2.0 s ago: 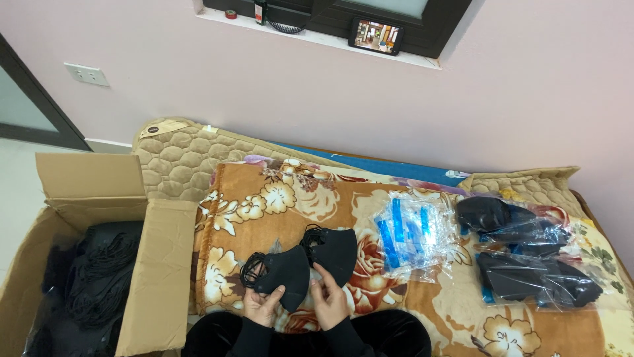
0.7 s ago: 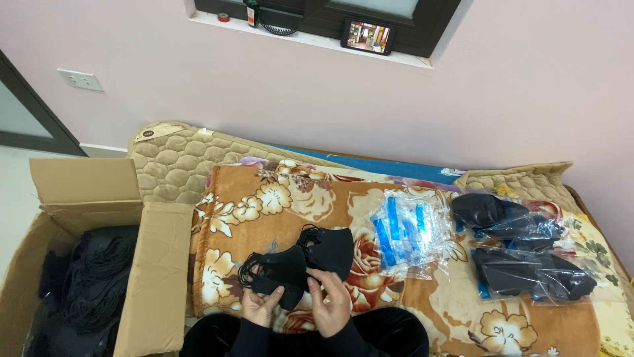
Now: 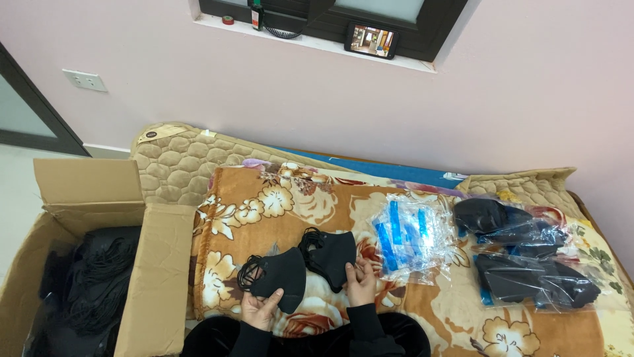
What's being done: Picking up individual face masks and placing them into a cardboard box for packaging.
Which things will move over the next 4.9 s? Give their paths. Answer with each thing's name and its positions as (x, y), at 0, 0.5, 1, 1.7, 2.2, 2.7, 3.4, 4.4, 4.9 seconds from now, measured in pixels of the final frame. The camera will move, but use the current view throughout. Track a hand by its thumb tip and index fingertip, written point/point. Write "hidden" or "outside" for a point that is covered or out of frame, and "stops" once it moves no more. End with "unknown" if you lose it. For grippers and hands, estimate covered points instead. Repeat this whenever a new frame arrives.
right hand: (349, 263)/(353, 259) (347, 264)/(352, 251) (346, 264)/(348, 252) (311, 283)/(312, 267) (302, 291)/(311, 266) (299, 288)/(306, 272) (294, 288)/(299, 280) (303, 287)/(310, 270) (302, 287)/(306, 268)

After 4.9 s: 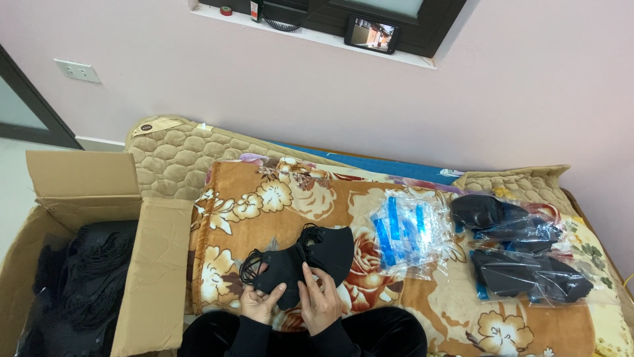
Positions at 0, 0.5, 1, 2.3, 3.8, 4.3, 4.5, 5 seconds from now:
black face mask: (281, 273) (281, 268) (305, 263) (329, 250) (331, 250) (331, 250) hidden hidden
black face mask: hidden hidden (275, 277) (280, 271) (282, 267) (285, 266) (328, 250) (332, 250)
right hand: (301, 282)/(306, 264) (300, 281)/(302, 281) (326, 274)/(330, 269) (344, 257)/(348, 249) (300, 282)/(300, 282) (314, 278)/(311, 269) (340, 262)/(343, 262) (344, 258)/(349, 254)

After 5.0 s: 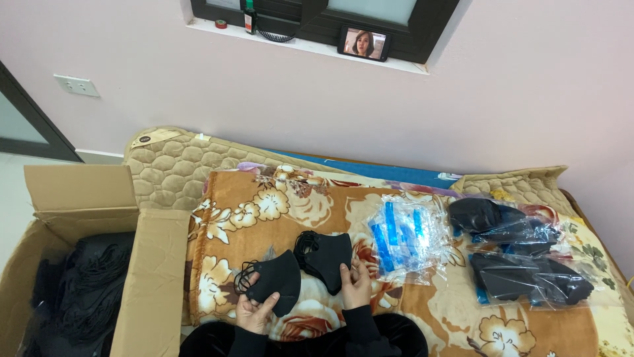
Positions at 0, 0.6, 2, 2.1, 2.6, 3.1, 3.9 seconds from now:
black face mask: (277, 280) (278, 280) (280, 280) (280, 278) (278, 280) (305, 272) (330, 259)
right hand: (343, 265)/(347, 261) (340, 266)/(345, 254) (306, 283)/(307, 273) (298, 286)/(300, 274) (298, 290)/(298, 286) (328, 281)/(333, 274) (348, 263)/(351, 257)

